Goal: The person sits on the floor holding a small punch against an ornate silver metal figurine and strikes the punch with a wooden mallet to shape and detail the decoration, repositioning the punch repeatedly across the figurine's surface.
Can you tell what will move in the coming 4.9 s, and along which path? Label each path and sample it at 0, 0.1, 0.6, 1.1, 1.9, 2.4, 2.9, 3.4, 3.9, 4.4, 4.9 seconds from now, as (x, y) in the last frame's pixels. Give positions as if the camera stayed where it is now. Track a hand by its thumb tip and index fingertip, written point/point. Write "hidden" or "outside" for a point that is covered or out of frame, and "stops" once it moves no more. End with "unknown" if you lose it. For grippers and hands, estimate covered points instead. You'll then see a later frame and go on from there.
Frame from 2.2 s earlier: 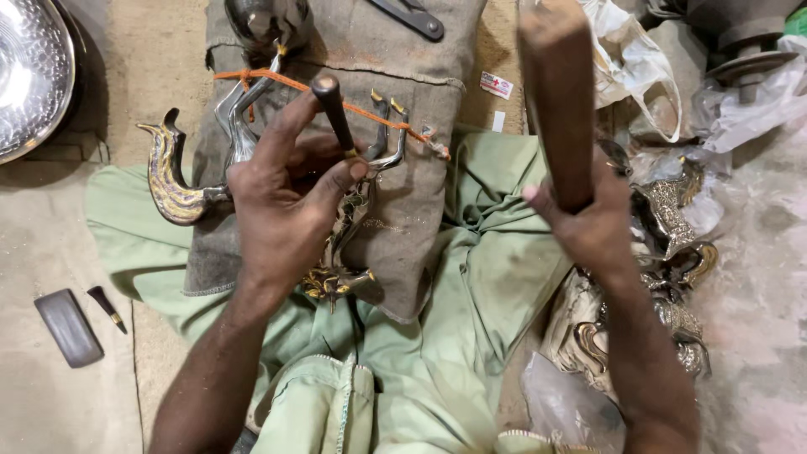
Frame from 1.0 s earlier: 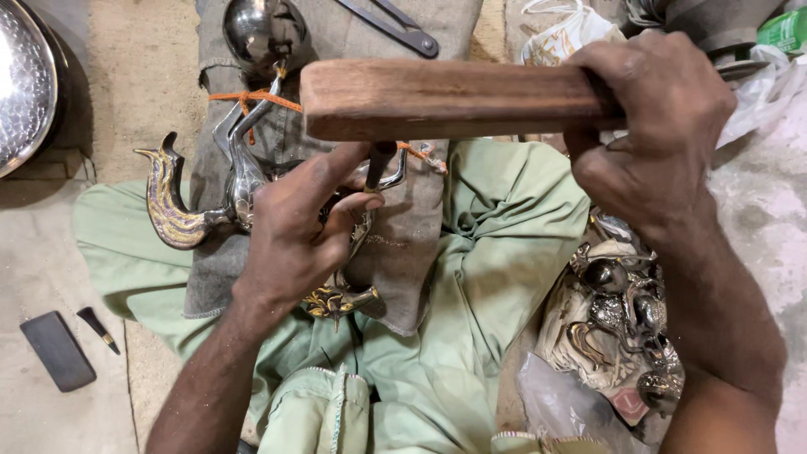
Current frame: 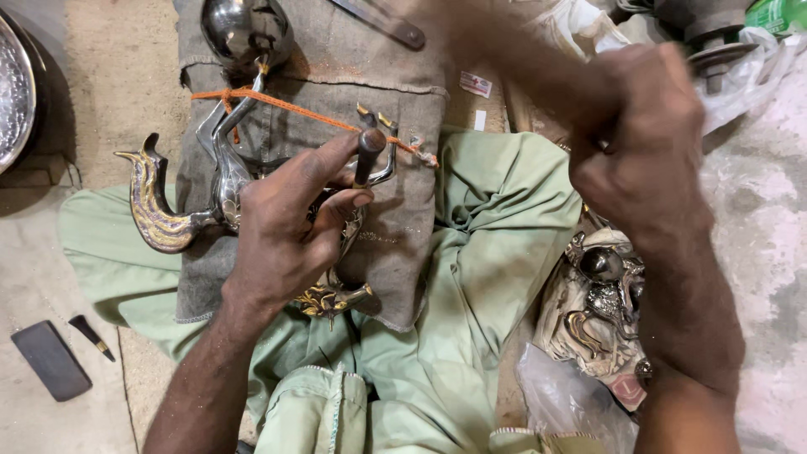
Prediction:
wooden mallet stick: (549, 69) (525, 110) (590, 70) (503, 122) (535, 130) (557, 147) (584, 141) (478, 149) (447, 154) (505, 144) (491, 164)
small dark punch with brass collar: (366, 160) (363, 170) (366, 155) (364, 163) (389, 184) (394, 192) (395, 189) (395, 187) (389, 196) (396, 190) (412, 195)
left hand: (351, 195)/(360, 132) (350, 195)/(359, 133) (331, 197)/(363, 127) (333, 197)/(362, 125) (373, 206)/(389, 157) (376, 209)/(396, 168) (360, 211)/(395, 166) (353, 211)/(396, 162) (362, 214)/(393, 171) (368, 214)/(393, 172) (389, 218)/(416, 172)
right hand: (591, 108)/(603, 70) (599, 110)/(604, 82) (611, 119)/(607, 99) (597, 135)/(594, 101) (529, 190)/(567, 161) (550, 197)/(586, 168) (531, 180)/(555, 168) (509, 184)/(530, 182) (504, 190)/(518, 178) (504, 200)/(520, 172) (498, 218)/(528, 178)

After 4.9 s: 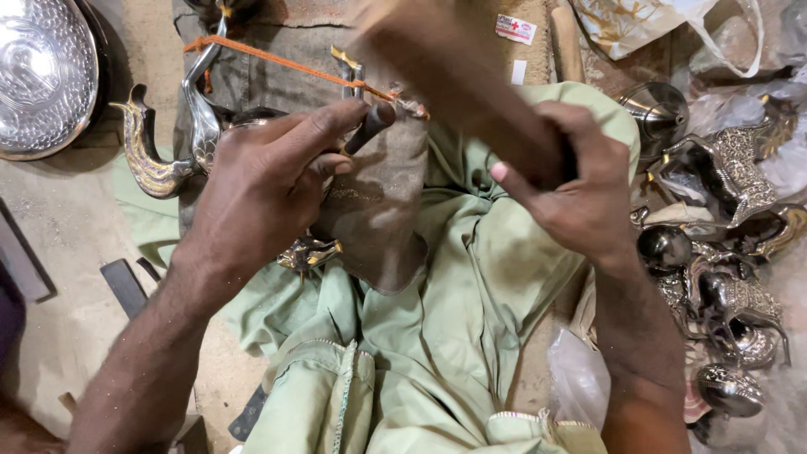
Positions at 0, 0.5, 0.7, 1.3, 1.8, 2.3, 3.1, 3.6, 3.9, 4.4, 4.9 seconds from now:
wooden mallet stick: (485, 101) (495, 117) (480, 123) (484, 103) (480, 99) (562, 96) (535, 178) (515, 233) (561, 228) (591, 225) (532, 223)
small dark punch with brass collar: (364, 131) (366, 132) (364, 130) (367, 133) (369, 135) (371, 136) (376, 148) (396, 178) (399, 178) (390, 171) (391, 172)
left hand: (345, 158)/(360, 101) (348, 163)/(361, 107) (348, 155)/(361, 99) (348, 164)/(361, 108) (338, 169)/(366, 104) (340, 170)/(370, 104) (347, 171)/(397, 126) (360, 199)/(424, 159) (355, 194)/(422, 159) (349, 193)/(419, 147) (357, 201)/(422, 157)
right hand: (494, 168)/(531, 116) (514, 176)/(539, 133) (509, 166)/(541, 122) (478, 167)/(510, 128) (474, 168)/(499, 129) (481, 175)/(517, 132) (493, 251)/(524, 223) (467, 287)/(498, 258) (484, 275)/(508, 257) (494, 271)/(530, 236) (496, 272)/(527, 245)

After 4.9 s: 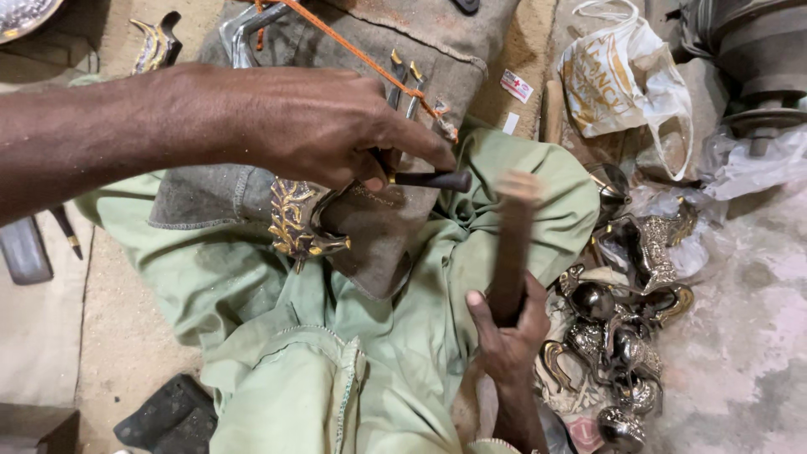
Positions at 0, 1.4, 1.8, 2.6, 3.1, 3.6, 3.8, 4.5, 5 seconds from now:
wooden mallet stick: (511, 259) (594, 195) (433, 103) (415, 82) (325, 8) (393, 58) (387, 66) (313, 25) (281, 41)
small dark punch with brass collar: (426, 180) (292, 80) hidden hidden (282, 156) hidden hidden hidden (233, 144)
left hand: (386, 199)/(457, 174) (323, 143)/(282, 23) (321, 172)/(271, 125) (312, 173)/(288, 141) (320, 174)/(298, 157) (311, 169)/(284, 139) (303, 159)/(269, 120) (292, 155)/(249, 98) (286, 163)/(249, 122)
right hand: (470, 297)/(500, 277) (527, 256)/(567, 243) (531, 125)/(516, 52) (569, 47)/outside (513, 20)/outside (550, 22)/outside (562, 11)/outside outside (494, 54)/outside

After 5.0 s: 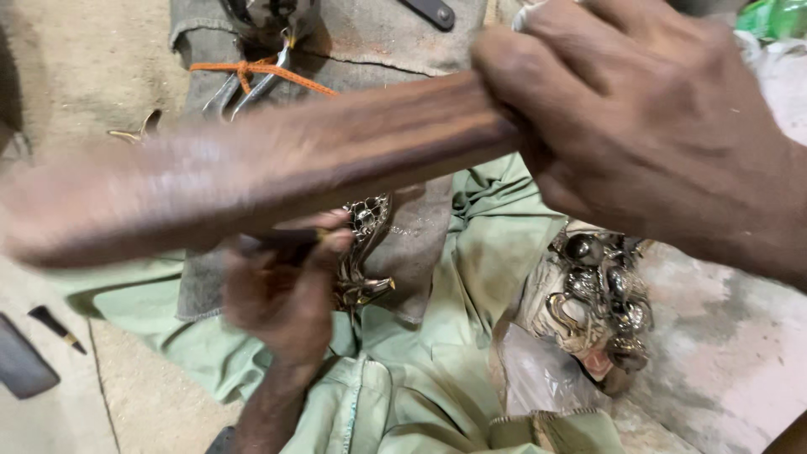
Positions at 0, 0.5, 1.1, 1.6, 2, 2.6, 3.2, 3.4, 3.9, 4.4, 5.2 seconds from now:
wooden mallet stick: (340, 149) (461, 110) (422, 96) (462, 48) (405, 88) (404, 74) (420, 81) (425, 84) (417, 99) (310, 219) (365, 211)
small dark punch with brass collar: (290, 237) (346, 180) (350, 172) (344, 178) (347, 173) (357, 166) (361, 163) (361, 166) (289, 243) hidden hidden
left hand: (340, 238)/(301, 213) (348, 215)/(348, 136) (360, 214)/(347, 149) (351, 209)/(325, 139) (346, 210)/(325, 136) (363, 204)/(341, 129) (355, 205)/(342, 127) (353, 205)/(344, 127) (335, 245)/(292, 225) (344, 267)/(334, 253) (338, 248)/(308, 250)
right hand: (539, 127)/(509, 67) (525, 167)/(532, 97) (517, 133)/(490, 60) (508, 108)/(494, 41) (502, 117)/(482, 30) (516, 115)/(490, 43) (521, 116)/(508, 65) (523, 113)/(509, 69) (524, 139)/(543, 68) (490, 160)/(431, 117) (446, 177)/(414, 119)

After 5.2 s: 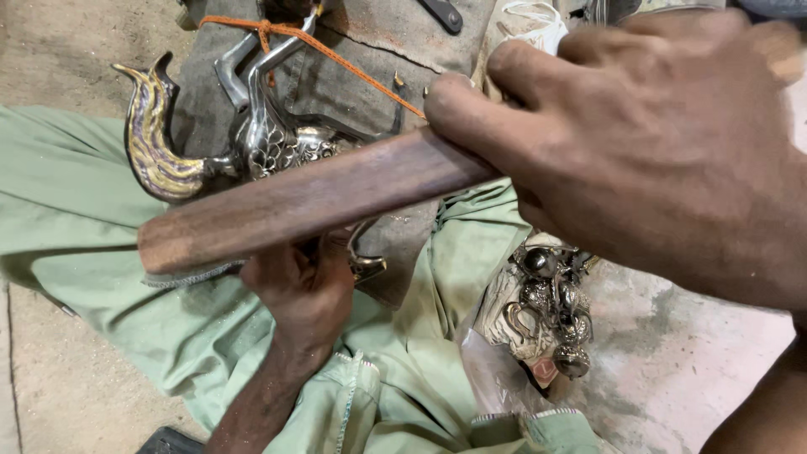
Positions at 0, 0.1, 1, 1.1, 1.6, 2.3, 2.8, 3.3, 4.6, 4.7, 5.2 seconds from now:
wooden mallet stick: (397, 170) (376, 176) (386, 189) (393, 193) (381, 118) (362, 116) (343, 123) (307, 105) (471, 32) (416, 76) (420, 79)
small dark punch with brass collar: hidden hidden hidden hidden (301, 198) hidden hidden (287, 199) (343, 138) (345, 143) (329, 149)
left hand: (339, 221)/(309, 220) (339, 221)/(314, 225) (334, 227)/(323, 232) (325, 228)/(320, 231) (331, 199)/(304, 183) (327, 197)/(290, 179) (325, 200)/(297, 188) (330, 198)/(301, 185) (342, 177)/(331, 102) (340, 176)/(327, 112) (338, 172)/(315, 116)
right hand: (474, 147)/(456, 91) (491, 143)/(464, 94) (504, 166)/(462, 117) (521, 169)/(468, 120) (511, 102)/(485, 60) (471, 95)/(440, 33) (478, 75)/(435, 40) (449, 79)/(400, 30) (513, 102)/(497, 28) (519, 117)/(497, 44) (502, 109)/(490, 27)

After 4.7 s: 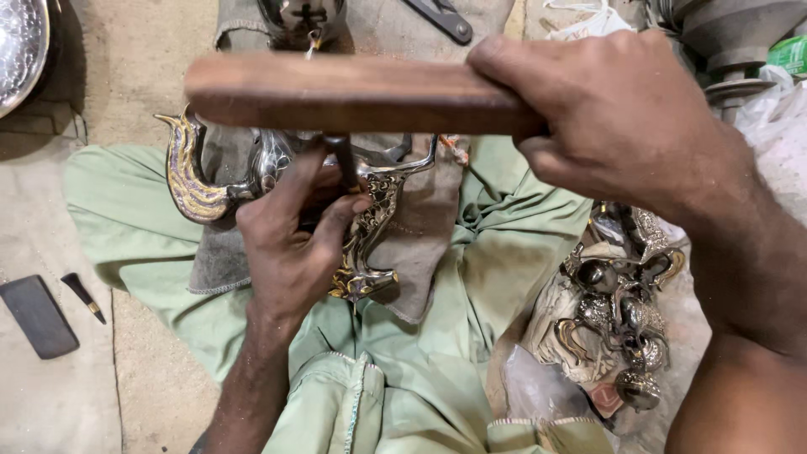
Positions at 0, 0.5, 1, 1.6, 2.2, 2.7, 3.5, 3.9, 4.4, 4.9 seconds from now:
wooden mallet stick: (410, 95) (398, 100) (390, 91) (392, 104) (372, 71) (407, 108) (511, 115) (624, 98) (564, 94) (678, 78)
small dark punch with brass collar: (345, 164) (330, 170) (332, 169) (333, 171) (335, 167) (339, 173) (402, 173) (404, 174) (418, 166) (411, 164)
left hand: (346, 194)/(323, 137) (343, 191)/(312, 142) (345, 188)/(311, 138) (346, 189)/(312, 141) (340, 191)/(319, 142) (344, 194)/(322, 145) (371, 200)/(399, 147) (365, 197)/(395, 157) (384, 190)/(421, 144) (365, 194)/(419, 136)
right hand: (524, 127)/(488, 55) (490, 122)/(459, 42) (533, 106)/(500, 65) (530, 120)/(496, 63) (512, 120)/(489, 66) (529, 130)/(497, 72) (543, 163)/(578, 119) (559, 141)/(591, 113) (576, 153)/(596, 125) (591, 109)/(630, 83)

